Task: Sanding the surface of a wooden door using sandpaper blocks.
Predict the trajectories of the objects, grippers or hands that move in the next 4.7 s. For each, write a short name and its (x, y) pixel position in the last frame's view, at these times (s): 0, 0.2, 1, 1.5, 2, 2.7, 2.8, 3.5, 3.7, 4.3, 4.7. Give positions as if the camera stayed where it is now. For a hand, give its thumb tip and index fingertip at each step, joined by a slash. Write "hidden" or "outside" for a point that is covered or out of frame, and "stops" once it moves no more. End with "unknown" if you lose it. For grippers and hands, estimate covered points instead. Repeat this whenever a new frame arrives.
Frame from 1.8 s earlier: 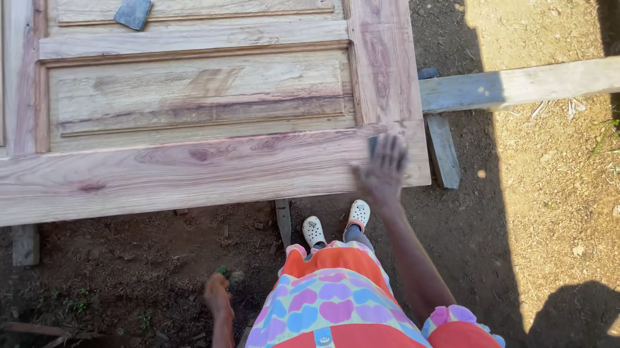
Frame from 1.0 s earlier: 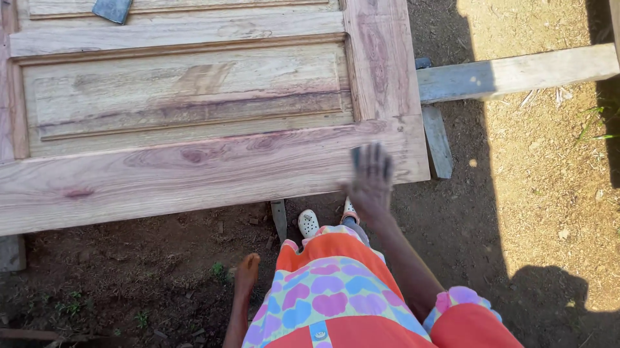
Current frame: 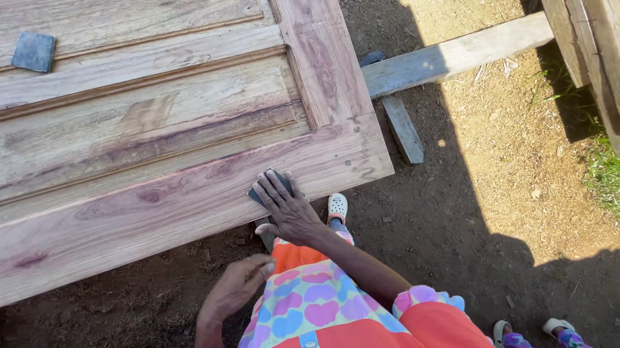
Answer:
dark gray sandpaper block: (270, 189) (360, 147) (372, 122) (355, 48) (343, 9) (345, 39) (342, 22) outside (337, 44) (308, 12) outside
left hand: (272, 269)/(275, 264) (211, 205)/(196, 188) (223, 194)/(194, 173) (226, 202)/(199, 180) (230, 202)/(196, 183) (215, 200)/(167, 200) (215, 200)/(167, 200) (216, 201)/(171, 199) (214, 201)/(168, 200) (215, 197)/(169, 196) (214, 194)/(171, 194)
right hand: (256, 232)/(257, 184) (329, 167)/(350, 132) (342, 133)/(372, 105) (331, 60)/(353, 33) (323, 27)/outside (325, 63)/(339, 26) (322, 46)/(334, 8) outside (319, 69)/(331, 31) (296, 39)/(300, 0) (312, 4)/outside

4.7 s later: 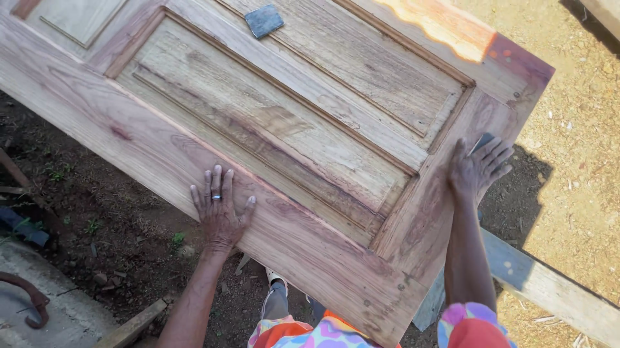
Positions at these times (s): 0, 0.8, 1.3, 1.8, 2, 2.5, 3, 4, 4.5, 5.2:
dark gray sandpaper block: (484, 152) (384, 138) (309, 85) (310, 93) (391, 145) (379, 131) (340, 109) (339, 101) (297, 80) (357, 119)
left hand: (253, 198)/(228, 171) (253, 193)/(229, 164) (258, 190)/(231, 160) (253, 193)/(229, 163) (252, 195)/(228, 167) (254, 191)/(230, 162) (252, 195)/(228, 166) (249, 188)/(226, 161) (248, 189)/(225, 161) (145, 152)/(119, 130)
right hand: (462, 141)/(503, 139) (374, 170)/(375, 129) (302, 114)/(299, 75) (292, 116)/(301, 78) (375, 168)/(383, 131) (378, 165)/(381, 129) (325, 128)/(328, 90) (310, 132)/(319, 91) (263, 103)/(279, 64) (332, 151)/(347, 109)

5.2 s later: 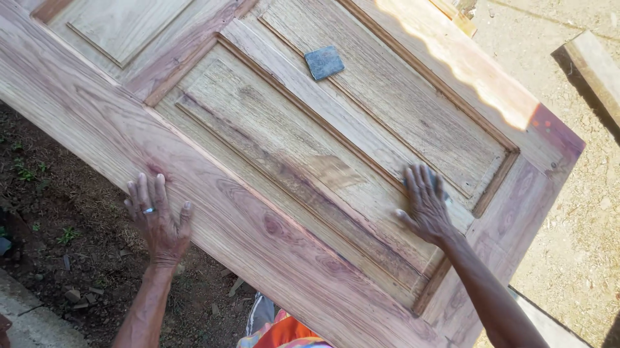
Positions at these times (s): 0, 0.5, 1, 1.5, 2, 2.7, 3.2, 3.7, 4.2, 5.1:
dark gray sandpaper block: (424, 184) (323, 95) (404, 165) (408, 169) (331, 99) (464, 216) (329, 102) (453, 196) (369, 127) (411, 179)
left hand: (191, 205)/(160, 177) (190, 198)/(164, 172) (180, 196)/(155, 162) (167, 158)/(129, 127) (165, 157)/(129, 127) (158, 150)/(113, 126) (162, 146)/(112, 123) (164, 145)/(117, 121) (168, 143)/(120, 120) (162, 147)/(119, 122)
right hand: (395, 214)/(410, 170) (283, 126)/(302, 78) (372, 185)/(392, 149) (373, 174)/(406, 148) (288, 115)/(321, 77) (428, 225)/(449, 196) (298, 128)/(307, 88) (420, 210)/(436, 178) (340, 149)/(352, 114) (391, 199)/(400, 164)

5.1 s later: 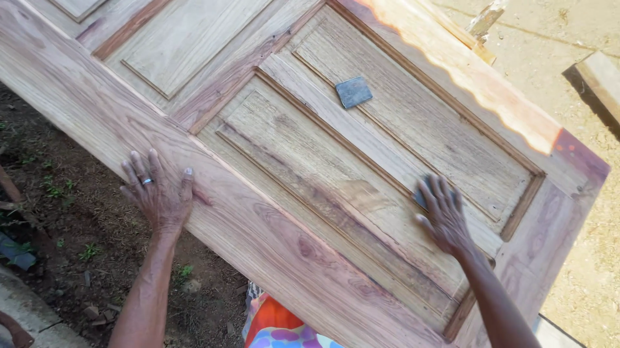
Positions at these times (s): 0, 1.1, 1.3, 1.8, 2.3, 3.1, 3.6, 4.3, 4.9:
dark gray sandpaper block: (436, 196) (328, 110) (405, 167) (445, 192) (340, 119) (278, 68) (321, 105) (355, 131) (286, 79)
right hand: (416, 217)/(424, 181) (304, 136)/(311, 100) (380, 187)/(387, 152) (418, 215)/(432, 179) (315, 147)/(321, 107) (251, 96)/(256, 55) (300, 134)/(301, 93) (334, 160)/(338, 119) (261, 108)/(266, 67)

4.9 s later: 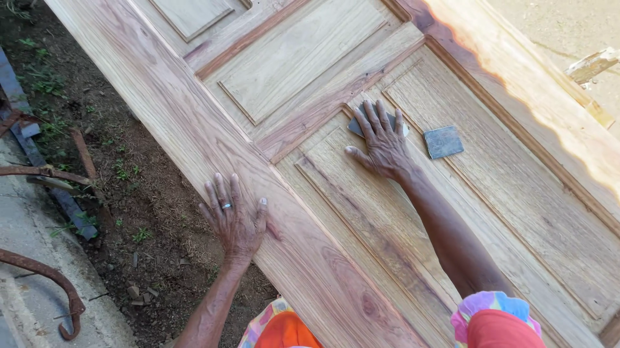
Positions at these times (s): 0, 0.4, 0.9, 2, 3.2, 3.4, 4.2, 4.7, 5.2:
dark gray sandpaper block: (377, 125) (367, 100) (542, 301) (370, 116) (465, 228) (422, 176) (365, 99) (530, 285) (510, 270)
right hand: (344, 150)/(357, 109) (333, 121)/(348, 81) (508, 316)/(531, 281) (337, 140)/(351, 99) (436, 251)/(450, 207) (393, 203)/(403, 160) (334, 121)/(350, 85) (497, 295)/(520, 262) (474, 285)/(500, 246)

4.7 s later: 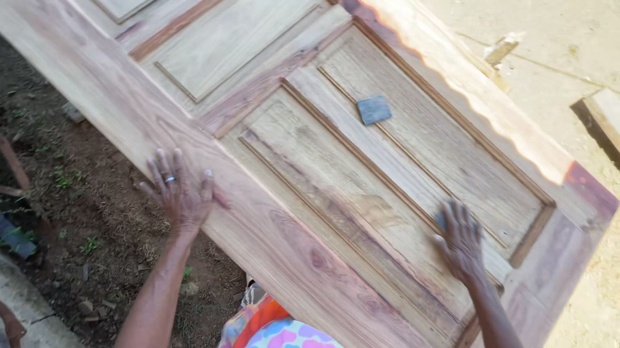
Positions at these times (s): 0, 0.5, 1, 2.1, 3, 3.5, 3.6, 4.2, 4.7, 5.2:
dark gray sandpaper block: (455, 221) (438, 210) (339, 117) (452, 222) (391, 161) (335, 106) (322, 90) (451, 214) (452, 226) (366, 146)
right hand: (432, 235)/(447, 204) (411, 228)/(430, 192) (311, 146)/(320, 106) (422, 232)/(444, 204) (356, 178)/(379, 142) (300, 123)/(320, 88) (287, 108)/(307, 73) (419, 220)/(444, 194) (417, 230)/(448, 205) (335, 165)/(354, 127)

